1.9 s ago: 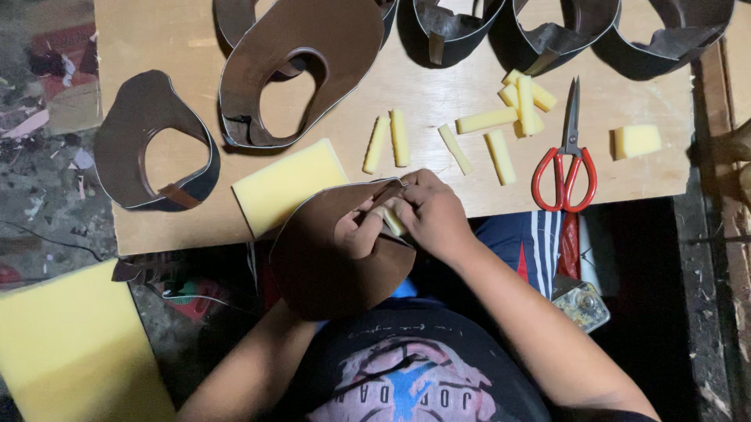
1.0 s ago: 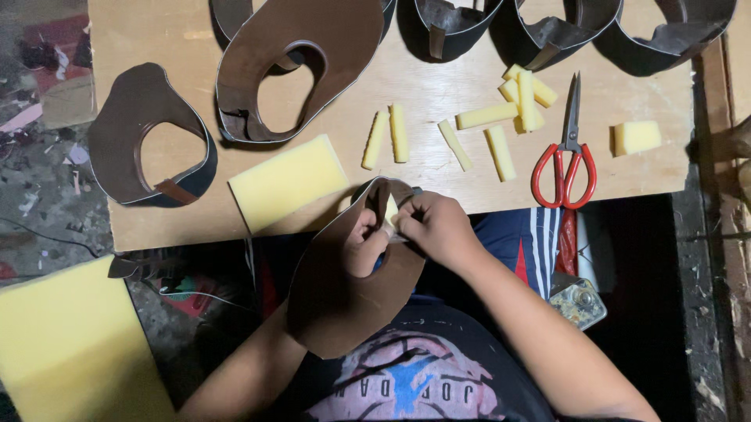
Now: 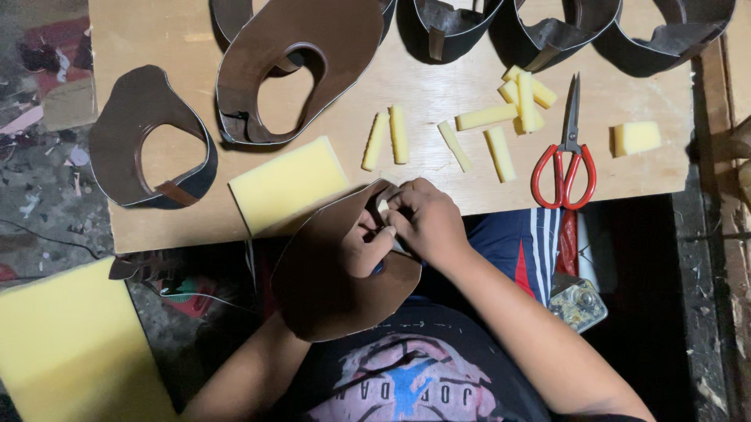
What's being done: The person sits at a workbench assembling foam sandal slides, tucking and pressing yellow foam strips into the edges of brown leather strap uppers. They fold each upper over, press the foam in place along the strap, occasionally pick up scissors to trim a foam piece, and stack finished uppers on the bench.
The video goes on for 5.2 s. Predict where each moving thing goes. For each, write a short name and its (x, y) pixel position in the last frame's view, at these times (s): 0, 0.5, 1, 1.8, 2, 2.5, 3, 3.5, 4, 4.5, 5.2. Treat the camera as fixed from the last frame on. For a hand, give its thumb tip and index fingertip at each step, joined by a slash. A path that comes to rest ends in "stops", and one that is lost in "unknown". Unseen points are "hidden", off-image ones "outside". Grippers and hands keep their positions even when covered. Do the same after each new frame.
brown and black leather upper: (340, 270) (346, 273) (397, 269) (353, 276) (369, 277) (377, 281) (354, 272) (366, 257) (349, 288) (355, 275) (375, 268)
yellow foam strip: (384, 211) (393, 241) (417, 238) hidden hidden hidden hidden hidden hidden hidden hidden
left hand: (397, 237)/(384, 232) (380, 249)/(370, 244) (382, 236)/(384, 224) (401, 260)/(400, 241) (403, 257)/(402, 236) (382, 242)/(385, 217) (385, 236)/(404, 223) (390, 242)/(399, 203) (400, 257)/(417, 236) (396, 239)/(411, 227) (398, 247)/(411, 218)
right hand: (391, 214)/(395, 207) (382, 221)/(398, 207) (414, 222)/(412, 200) (408, 229)/(404, 209) (408, 231)/(407, 208) (398, 240)/(396, 222) (417, 236)/(402, 229) (408, 235)/(412, 227) (399, 252)/(389, 233) (404, 237)/(431, 233) (407, 234)/(408, 230)

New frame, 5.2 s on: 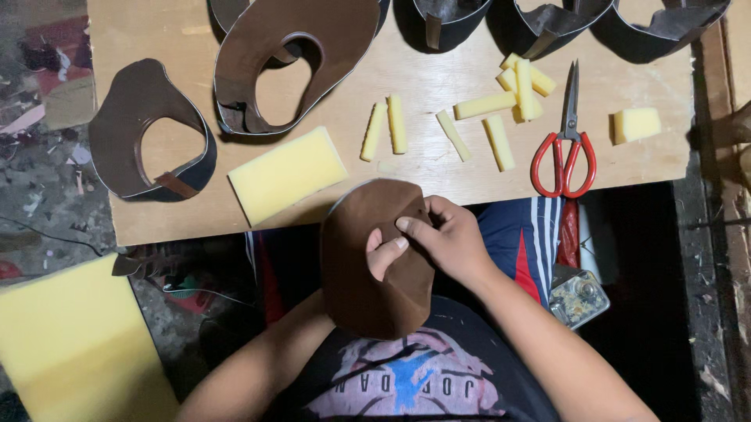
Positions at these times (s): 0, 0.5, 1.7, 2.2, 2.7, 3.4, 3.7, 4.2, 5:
brown and black leather upper: (375, 260) (398, 282) (386, 284) (387, 280) (374, 297) (401, 290) (401, 290) (394, 292) (406, 265)
left hand: (398, 239)/(411, 210) (360, 198)/(375, 188) (367, 201)/(364, 182) (349, 183)/(362, 174) (378, 207)/(384, 198) (376, 204)/(379, 195) (369, 202)/(376, 196) (380, 208)/(381, 194) (390, 214)/(397, 212)
right hand: (407, 226)/(408, 222) (407, 225)/(414, 203) (393, 223)/(400, 211) (392, 218)/(419, 226) (398, 214)/(408, 209) (412, 227)/(423, 230) (406, 242)/(416, 236) (402, 230)/(411, 226) (410, 228)/(419, 225)

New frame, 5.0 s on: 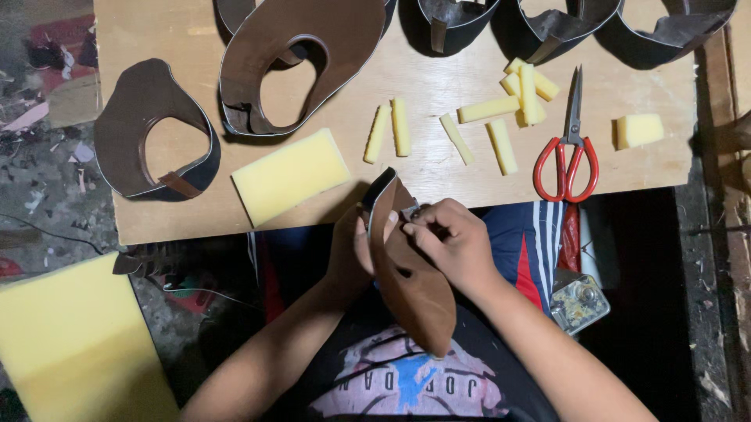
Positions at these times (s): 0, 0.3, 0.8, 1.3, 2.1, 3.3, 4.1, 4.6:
brown and black leather upper: (407, 267) (404, 290) (402, 286) (407, 257) (405, 283) (426, 236) (402, 314) (405, 317)
left hand: (392, 216)/(399, 214) (397, 223)/(402, 219) (399, 221)/(403, 222) (390, 215)/(399, 208) (398, 224)/(392, 209) (392, 210)/(403, 205) (395, 220)/(406, 214) (376, 226)/(392, 211)
right hand: (412, 230)/(420, 228) (420, 218)/(422, 204) (411, 227)/(421, 225) (417, 224)/(427, 207) (413, 231)/(428, 226) (433, 218)/(429, 206) (407, 227)/(422, 206) (407, 235)/(414, 220)

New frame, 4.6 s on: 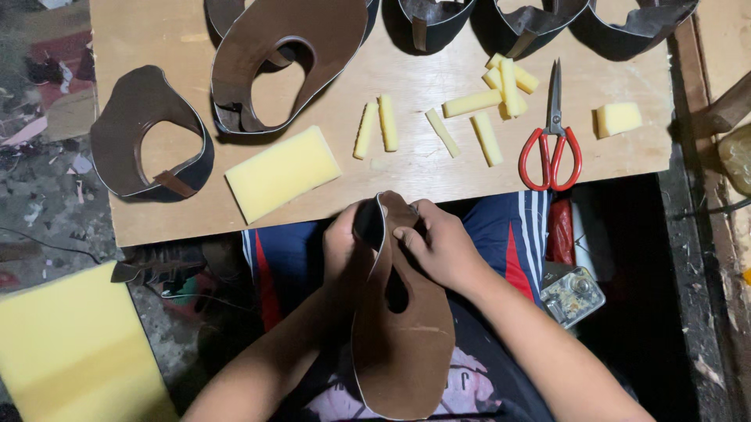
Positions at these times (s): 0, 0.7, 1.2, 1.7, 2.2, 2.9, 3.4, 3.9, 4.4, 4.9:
brown and black leather upper: (399, 311) (392, 280) (435, 226) (438, 193) (466, 273) (437, 146) (407, 142) (443, 195) (545, 158) (377, 326)
left hand: (367, 220)/(383, 207) (385, 214)/(400, 216) (407, 207)/(400, 174) (382, 198)/(370, 169) (395, 201)/(395, 179) (405, 232)/(401, 196) (401, 240)/(399, 243) (417, 283)/(422, 268) (378, 282)/(366, 236) (379, 248)/(395, 235)
right hand: (399, 231)/(406, 216) (405, 238)/(406, 214) (421, 200)/(426, 186) (444, 192)/(432, 197) (431, 195)/(437, 185) (439, 197)/(429, 198) (471, 211)/(463, 179) (482, 252)/(444, 222) (450, 306)/(446, 264) (435, 255)/(431, 219)

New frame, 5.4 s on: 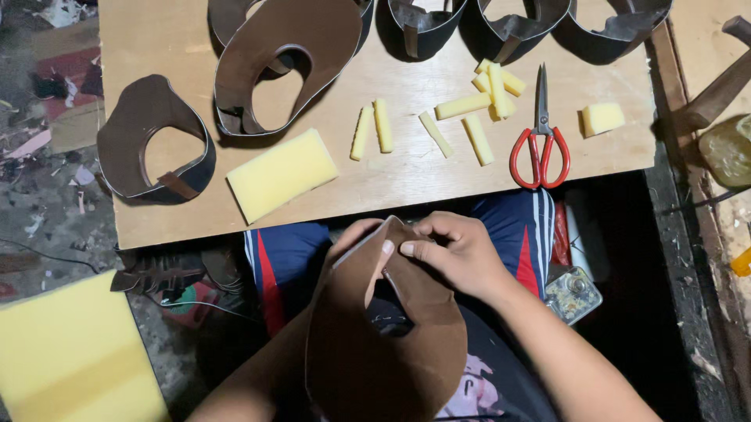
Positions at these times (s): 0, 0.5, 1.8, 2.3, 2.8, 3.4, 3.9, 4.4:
brown and black leather upper: (385, 322) (385, 318) (420, 233) (370, 130) (60, 98) (130, 121) (134, 128) (134, 128)
brown and black leather upper: (287, 59) (287, 59) (287, 59) (287, 59) (287, 59) (287, 59) (303, 62) (279, 114)
left hand: (386, 240)/(398, 228) (407, 286)/(418, 265) (402, 245)/(400, 222) (380, 247)/(325, 194) (104, 167)/(43, 145) (196, 148)/(176, 127) (256, 74)/(247, 62) (331, 186)/(307, 146)
right hand: (407, 248)/(412, 239) (428, 224)/(417, 207) (434, 227)/(431, 232) (414, 246)/(410, 215) (409, 257)/(404, 239) (414, 247)/(409, 230) (414, 249)/(410, 235) (529, 155)/(552, 139)

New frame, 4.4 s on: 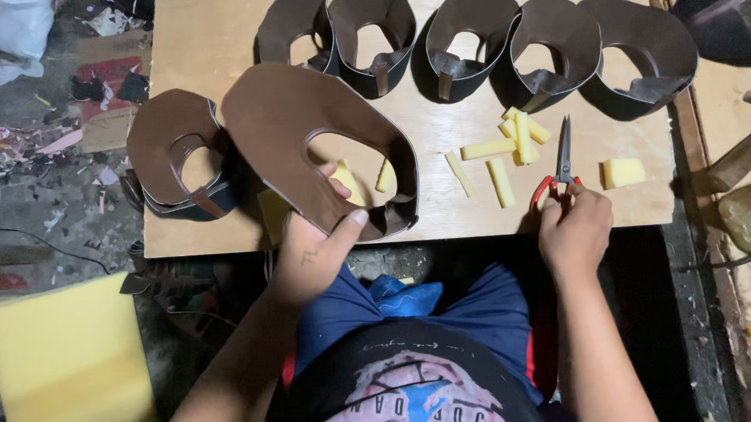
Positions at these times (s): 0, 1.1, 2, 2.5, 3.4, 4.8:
brown and black leather upper: (319, 147) (402, 175) (403, 179) (389, 175) (360, 270) (356, 322)
red-handled scissors: (562, 178) (437, 280) (431, 278) (434, 284) (567, 176) (567, 176)
left hand: (357, 215)/(337, 175) (383, 231)/(361, 192) (378, 237)/(361, 205) (371, 238)/(354, 194) (407, 299)/(390, 252) (419, 298)/(420, 277)
right hand: (547, 198)/(571, 184) (443, 311)/(440, 296) (437, 308)/(440, 297) (444, 307)/(453, 301) (458, 261)/(454, 231) (423, 266)/(424, 244)

